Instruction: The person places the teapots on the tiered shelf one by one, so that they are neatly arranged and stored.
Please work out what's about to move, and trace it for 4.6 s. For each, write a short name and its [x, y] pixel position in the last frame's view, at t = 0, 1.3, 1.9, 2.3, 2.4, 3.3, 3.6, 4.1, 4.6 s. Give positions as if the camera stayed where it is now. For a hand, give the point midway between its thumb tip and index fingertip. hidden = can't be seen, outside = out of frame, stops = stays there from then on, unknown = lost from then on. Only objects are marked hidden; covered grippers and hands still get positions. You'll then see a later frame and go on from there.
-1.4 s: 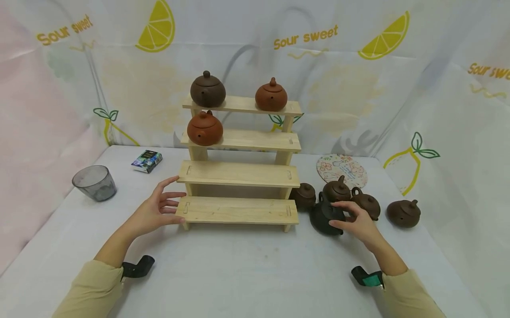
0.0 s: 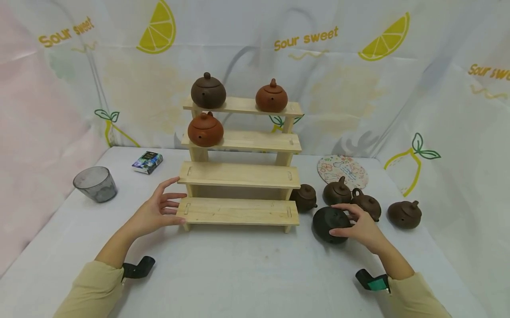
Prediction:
black clay teapot: [331, 224] [309, 175] [288, 153] [276, 147] [273, 145] [270, 140] stops
right hand: [328, 219] [306, 168] [284, 145] [271, 138] [268, 137] [265, 129] [265, 132] [265, 131] [271, 131]

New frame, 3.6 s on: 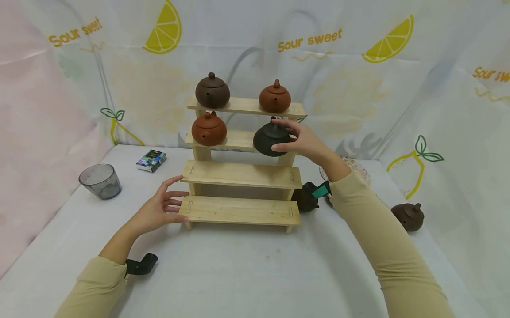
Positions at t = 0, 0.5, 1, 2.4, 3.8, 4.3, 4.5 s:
right hand: [268, 132] [268, 131] [274, 131] [308, 174] [304, 197] [306, 198] [310, 194]

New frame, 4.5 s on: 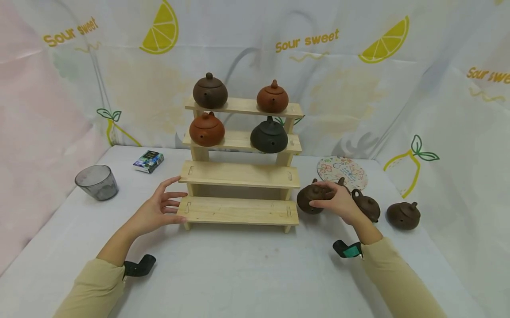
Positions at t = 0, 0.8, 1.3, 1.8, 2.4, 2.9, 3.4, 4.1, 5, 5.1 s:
small brown clay teapot: [311, 199] [317, 185] [297, 181] [272, 179] [243, 177] [220, 174] [205, 170] stops
right hand: [308, 193] [314, 180] [295, 176] [267, 174] [237, 171] [213, 167] [198, 162] [195, 167] [230, 177] [235, 179]

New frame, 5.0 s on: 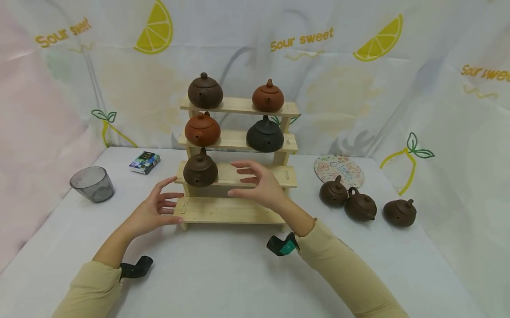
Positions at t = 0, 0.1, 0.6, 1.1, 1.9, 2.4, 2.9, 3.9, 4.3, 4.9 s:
right hand: [226, 177] [231, 179] [257, 185] [281, 189] [319, 193] [344, 200] [364, 203] [356, 208] [355, 208] [356, 200]

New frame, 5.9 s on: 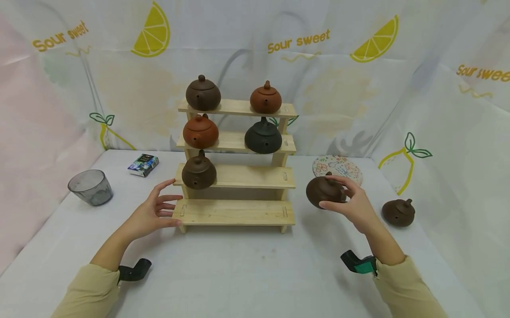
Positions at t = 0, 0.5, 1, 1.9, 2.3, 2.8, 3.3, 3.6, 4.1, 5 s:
smooth brown clay teapot: [325, 192] [306, 186] [285, 181] [264, 172] stops
right hand: [320, 190] [302, 184] [280, 180] [259, 169] [267, 169] [285, 174] [304, 180] [314, 184] [326, 187] [334, 189]

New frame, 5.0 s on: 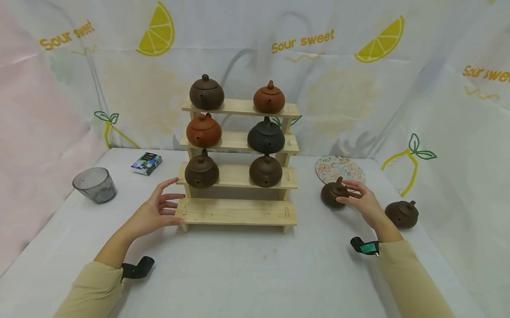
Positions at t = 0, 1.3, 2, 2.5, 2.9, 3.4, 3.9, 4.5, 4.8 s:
brown clay teapot with knobbed lid: [335, 194] [336, 200] [327, 197] [311, 201] [292, 206] [270, 212] [248, 219] [222, 217] [212, 215]
right hand: [337, 190] [332, 197] [324, 196] [306, 201] [286, 207] [262, 213] [239, 220] [211, 218] [202, 216]

